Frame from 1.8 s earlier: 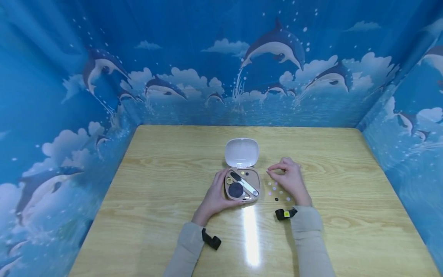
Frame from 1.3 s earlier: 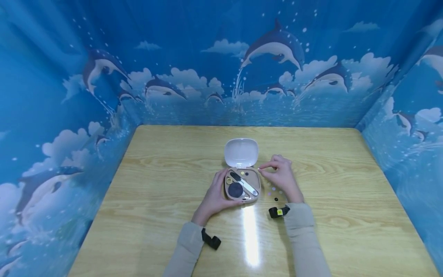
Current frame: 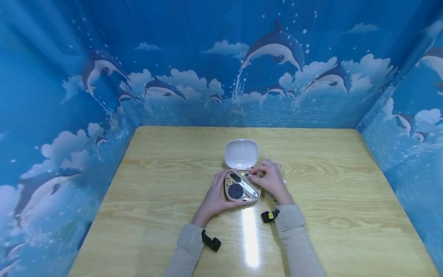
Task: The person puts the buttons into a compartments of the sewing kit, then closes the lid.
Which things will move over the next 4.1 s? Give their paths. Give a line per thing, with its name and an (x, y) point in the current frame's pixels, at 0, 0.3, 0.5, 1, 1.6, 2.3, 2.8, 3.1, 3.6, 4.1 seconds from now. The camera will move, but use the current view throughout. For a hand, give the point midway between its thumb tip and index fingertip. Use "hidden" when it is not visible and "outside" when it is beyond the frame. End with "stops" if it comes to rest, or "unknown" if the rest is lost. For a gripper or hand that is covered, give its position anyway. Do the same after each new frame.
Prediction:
right hand: (249, 176) (248, 175) (248, 176) (249, 175) (251, 173) (265, 171) (277, 175) (283, 176) (285, 180) (285, 182)

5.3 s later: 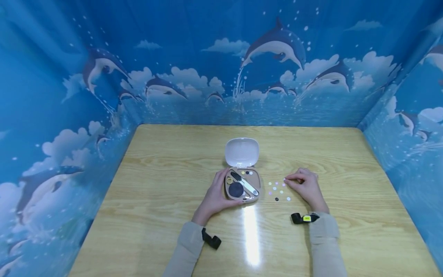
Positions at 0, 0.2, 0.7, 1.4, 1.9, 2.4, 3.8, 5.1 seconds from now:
bluish white button: (284, 179) (285, 179) (284, 177) (279, 171) (270, 169) (259, 170) (254, 173) (255, 173)
right hand: (285, 181) (286, 180) (286, 178) (281, 173) (271, 171) (260, 172) (253, 175) (270, 174)

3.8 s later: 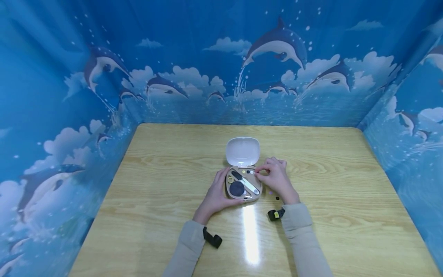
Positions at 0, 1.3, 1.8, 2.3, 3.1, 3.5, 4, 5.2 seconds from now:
pale pink button: (277, 183) (277, 183) (277, 183) (277, 183) (277, 182) (278, 181) (278, 181) (268, 173)
right hand: (254, 174) (271, 173) (277, 178) (277, 182) (277, 182) (278, 182) (278, 182) (269, 174)

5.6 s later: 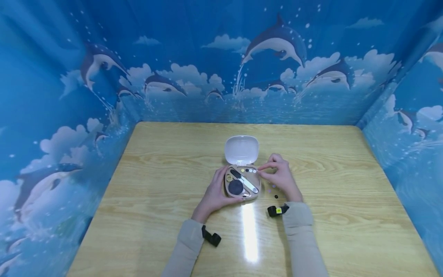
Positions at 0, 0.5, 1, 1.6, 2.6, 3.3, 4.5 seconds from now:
pale pink button: (258, 170) (248, 173) stops
right hand: (257, 172) (248, 175) (247, 175) (257, 169) (281, 173) (283, 182) (282, 182)

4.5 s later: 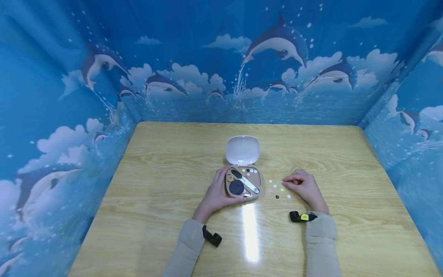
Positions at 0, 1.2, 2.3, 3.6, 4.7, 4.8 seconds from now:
pink button: (282, 182) (283, 182) (273, 173) (251, 175) stops
right hand: (283, 183) (283, 182) (274, 174) (251, 176) (259, 174) (260, 174)

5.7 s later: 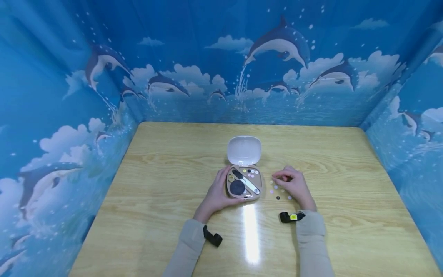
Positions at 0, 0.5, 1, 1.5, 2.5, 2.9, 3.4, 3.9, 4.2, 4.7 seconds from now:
pale yellow button: (271, 182) (271, 182) (271, 182) (271, 182) (271, 181) (272, 181) (271, 181) (271, 179) (269, 176) (262, 174)
right hand: (274, 179) (271, 182) (271, 183) (271, 182) (271, 182) (272, 182) (271, 182) (271, 180) (270, 178) (263, 176)

